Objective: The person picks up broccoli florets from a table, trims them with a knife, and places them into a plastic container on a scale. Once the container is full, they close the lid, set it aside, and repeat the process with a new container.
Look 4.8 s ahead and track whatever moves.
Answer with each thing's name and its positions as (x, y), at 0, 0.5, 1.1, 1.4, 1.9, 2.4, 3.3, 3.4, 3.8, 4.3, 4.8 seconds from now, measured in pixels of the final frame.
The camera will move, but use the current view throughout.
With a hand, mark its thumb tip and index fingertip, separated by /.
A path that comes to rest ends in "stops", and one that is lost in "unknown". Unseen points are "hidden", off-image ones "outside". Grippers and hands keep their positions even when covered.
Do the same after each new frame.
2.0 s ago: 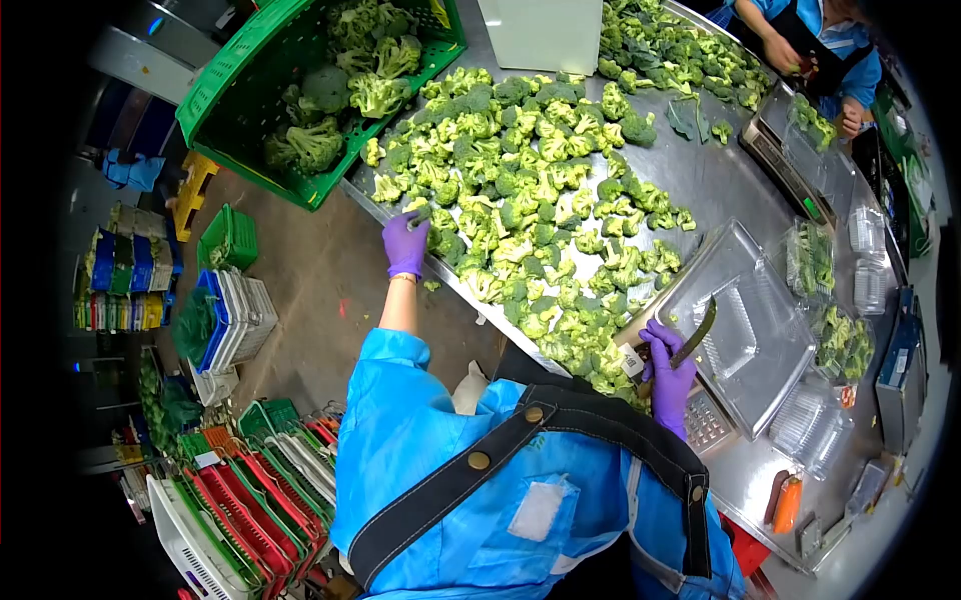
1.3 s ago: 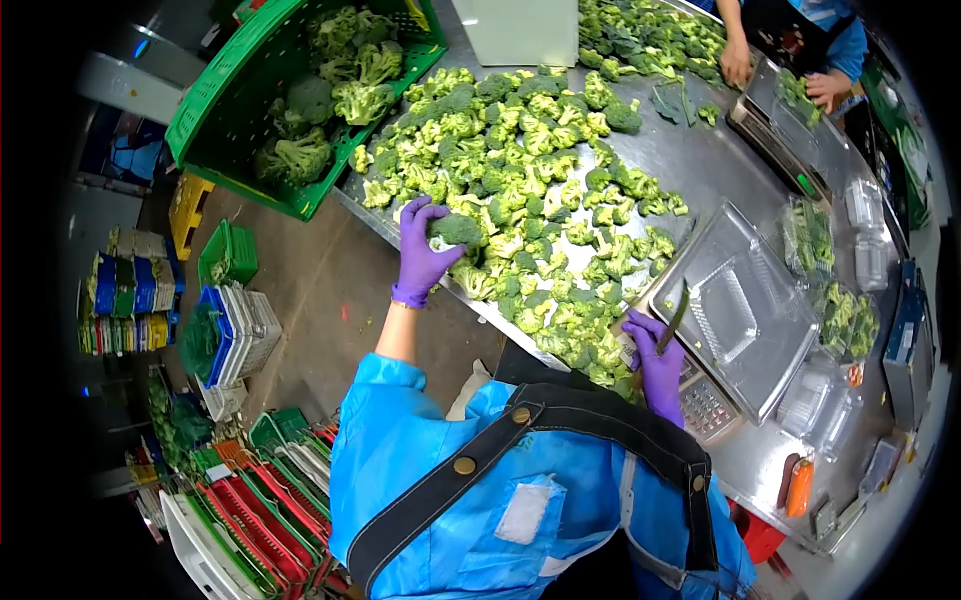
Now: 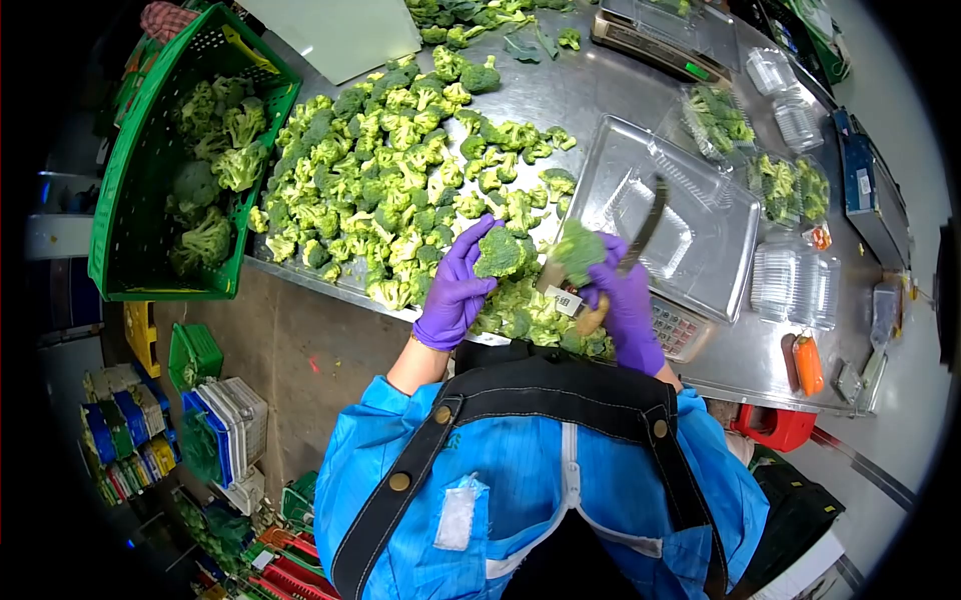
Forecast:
curved knife: (631, 258) (652, 267) (685, 250) (608, 271) (670, 247) (634, 259) (675, 249) (662, 245) (632, 254) (586, 256) (575, 263)
large broccoli floret: (502, 253) (530, 274) (670, 250) (670, 243) hidden hidden hidden hidden hidden hidden hidden
broken-off broccoli piece: (577, 250) (653, 218) (639, 211) (639, 211) (639, 211) (639, 211) hidden hidden hidden hidden hidden
broccoli floret: hidden hidden (381, 288) (402, 278) (636, 224) (673, 237) stops
broccoli floret: hidden hidden hidden hidden (427, 287) (399, 285) (637, 213) stops
broccoli floret: hidden hidden hidden hidden hidden hidden hidden hidden (443, 191) (509, 229) (540, 256)
left hand: (497, 291)/(489, 219) (524, 295)/(537, 247) (393, 294)/(365, 276) (405, 296)/(387, 285) (440, 294)/(424, 270) (392, 301)/(386, 274) (422, 227)/(416, 208) (431, 216)/(420, 192) (445, 197)/(436, 175) (495, 240)/(497, 221) (530, 258)/(529, 259)
right hand: (585, 263)/(591, 238) (613, 264)/(640, 222) (649, 250)/(670, 213) (562, 286)/(569, 244) (630, 246)/(656, 209) (596, 258)/(605, 225) (641, 242)/(660, 210) (628, 243)/(643, 210) (603, 256)/(610, 227) (550, 275)/(561, 223) (546, 278)/(556, 247)

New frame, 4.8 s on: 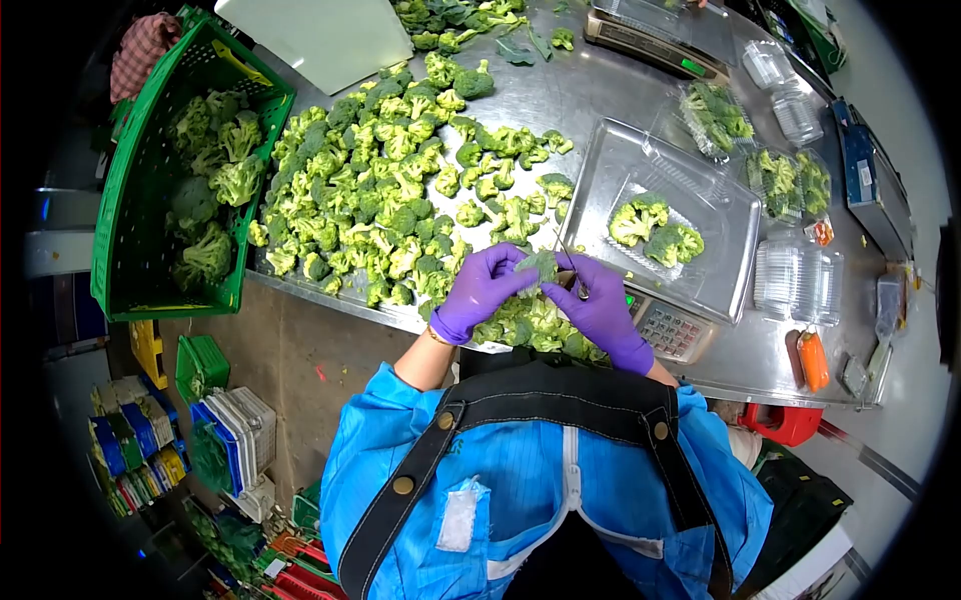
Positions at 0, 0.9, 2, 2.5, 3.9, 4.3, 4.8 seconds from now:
curved knife: (574, 273) (694, 255) (581, 263) (530, 283) (665, 258) (640, 260) (608, 276)
broccoli floret: (538, 267) (664, 241) stops
broccoli floret: hidden (465, 171) (538, 263) (527, 272) (683, 199) stops
left hand: (528, 270)/(527, 270) (473, 173)/(463, 158) (543, 287)/(526, 213) (517, 289)/(527, 268) (377, 191)/(363, 177) (349, 232)/(343, 217) (454, 284)/(454, 269)
right hand: (544, 289)/(554, 257) (664, 251)/(677, 222) (549, 291)/(557, 259) (558, 288)/(543, 243) (633, 261)/(634, 236) (613, 264)/(610, 240) (584, 281)/(582, 256)

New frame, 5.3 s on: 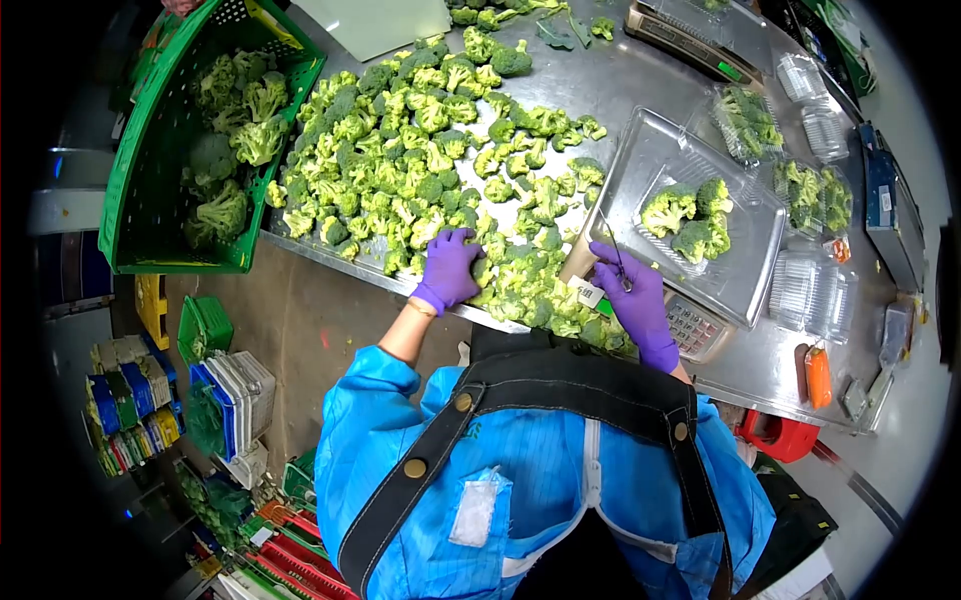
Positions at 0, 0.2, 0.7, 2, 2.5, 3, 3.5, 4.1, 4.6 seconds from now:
curved knife: (620, 265) (615, 262) (648, 266) hidden (743, 252) (696, 278) (661, 281) (694, 275) (719, 270)
broccoli floret: (471, 246) (467, 237) (624, 244) (710, 263) stops
broccoli floret: hidden hidden hidden (585, 270) (724, 233) stops
broccoli floret: hidden hidden hidden hidden hidden hidden (510, 268) (559, 282) (691, 241)
left hand: (475, 284)/(481, 258) (462, 250)/(473, 222) (527, 253)/(546, 264) (536, 273)/(556, 268) (496, 262)/(507, 252) (540, 275)/(540, 241) (513, 285)/(509, 258) (539, 282)/(560, 284) (459, 262)/(457, 248)
right hand: (601, 270)/(598, 246) (589, 273)/(591, 247) (610, 271)/(636, 221) (584, 300)/(600, 246) (721, 251)/(754, 231) (665, 266)/(669, 246) (634, 274)/(635, 254) (575, 300)/(580, 266) (688, 257)/(699, 236)

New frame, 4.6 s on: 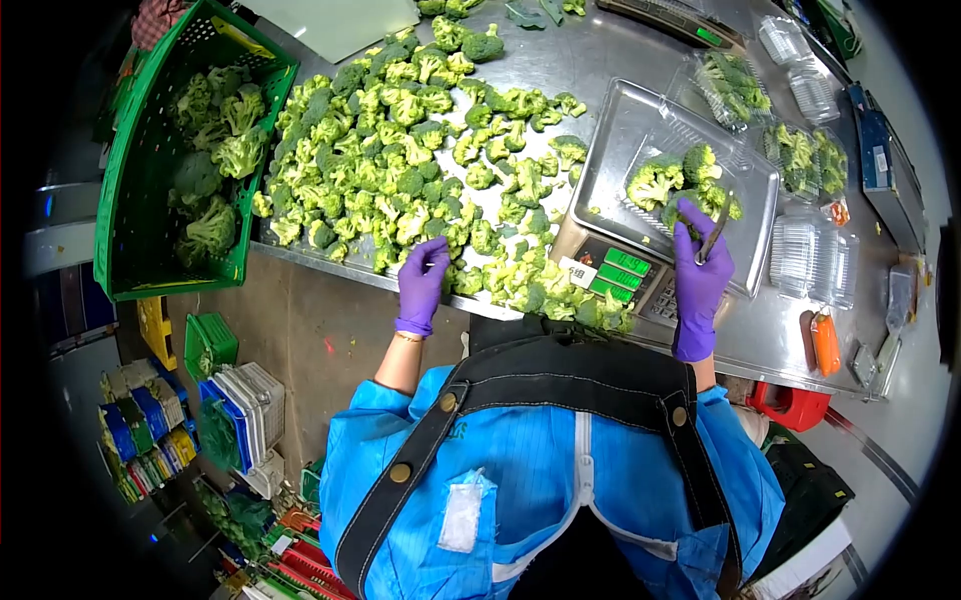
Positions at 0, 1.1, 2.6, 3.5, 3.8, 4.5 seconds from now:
curved knife: (712, 240) hidden (624, 242) (735, 221) (762, 226) (661, 174)
broccoli floret: hidden (571, 244) (677, 174) (677, 174) (677, 174) hidden
broccoli floret: hidden hidden (488, 220) (703, 217) (714, 206) (714, 206)
left hand: (444, 254)/(441, 239) (534, 255)/(555, 243) (473, 213)/(490, 190) (528, 216)/(569, 225) (531, 225)/(565, 229) unknown
right hand: (677, 229)/(687, 205) (574, 271)/(587, 222) (597, 241)/(602, 212) (687, 225)/(700, 211) (719, 227)/(754, 192) (663, 203)/(684, 164)

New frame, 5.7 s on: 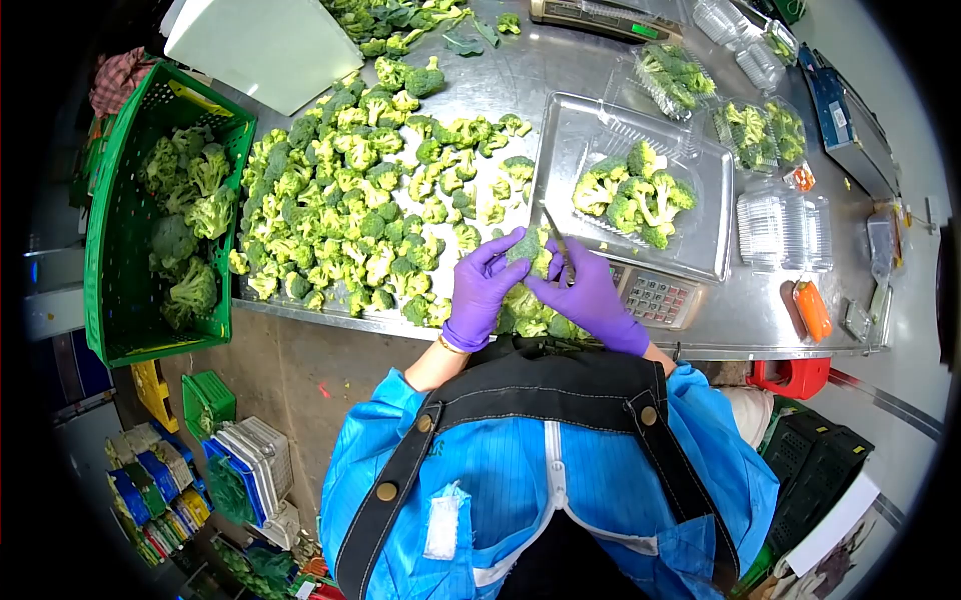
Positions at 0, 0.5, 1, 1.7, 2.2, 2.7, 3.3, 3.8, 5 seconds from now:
curved knife: (563, 252) (580, 254) (578, 272) (620, 279) (605, 265) (563, 263) (548, 244) (556, 242) (525, 278)
broccoli floret: (529, 250) (534, 262) (517, 246) (544, 204) (597, 158) stops
large broccoli floret: hidden hidden hidden (464, 133) (464, 133) (464, 131) (491, 269) (491, 259) (469, 254)
left hand: (528, 267)/(520, 234) (524, 270)/(522, 247) (512, 254)/(508, 228) (557, 221)/(547, 182) (517, 177)/(504, 143) (458, 142)/(451, 115) (453, 261)/(485, 260) (464, 259)/(489, 244) (446, 272)/(475, 245)
right hand: (528, 284)/(548, 252) (533, 287)/(544, 267) (545, 303)/(549, 273) (593, 322)/(572, 283) (573, 295)/(562, 285) (538, 289)/(532, 282) (515, 273)/(520, 219) (533, 250)/(520, 245) (516, 300)/(524, 268)

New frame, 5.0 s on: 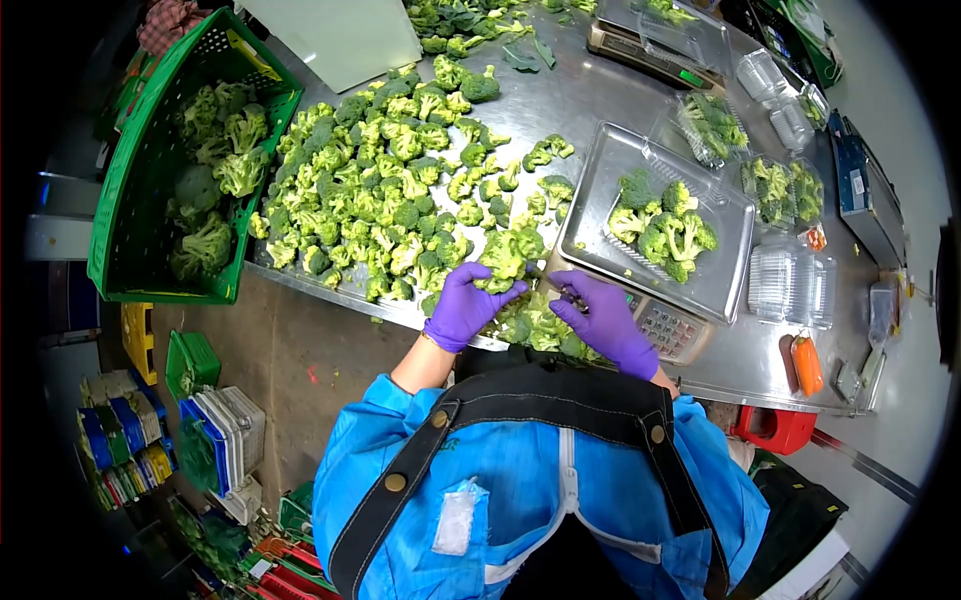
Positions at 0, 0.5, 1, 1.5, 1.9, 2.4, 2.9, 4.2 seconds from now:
curved knife: (559, 288) (529, 292) (525, 285) (563, 288) (618, 278) (658, 255) (694, 233) (739, 264)
large broccoli floret: (508, 256) (527, 272) (525, 273) (544, 266) (581, 263) (586, 259) (546, 246) (625, 224)
cut broccoli piece: hidden hidden hidden hidden hidden (670, 230) (662, 238) (670, 204)
left hand: (482, 270)/(513, 250) (503, 281)/(524, 260) (503, 285)/(526, 276) (510, 287)/(533, 276) (556, 280)/(576, 254) (572, 270)/(598, 241) (534, 256)/(548, 238) (601, 221)/(607, 181)
right hand: (547, 307)/(558, 279) (534, 305)/(553, 300) (532, 299)/(551, 306) (557, 303)/(570, 239) (598, 291)/(623, 241) (674, 240)/(700, 230) (684, 235)/(709, 212) (723, 259)/(731, 249)

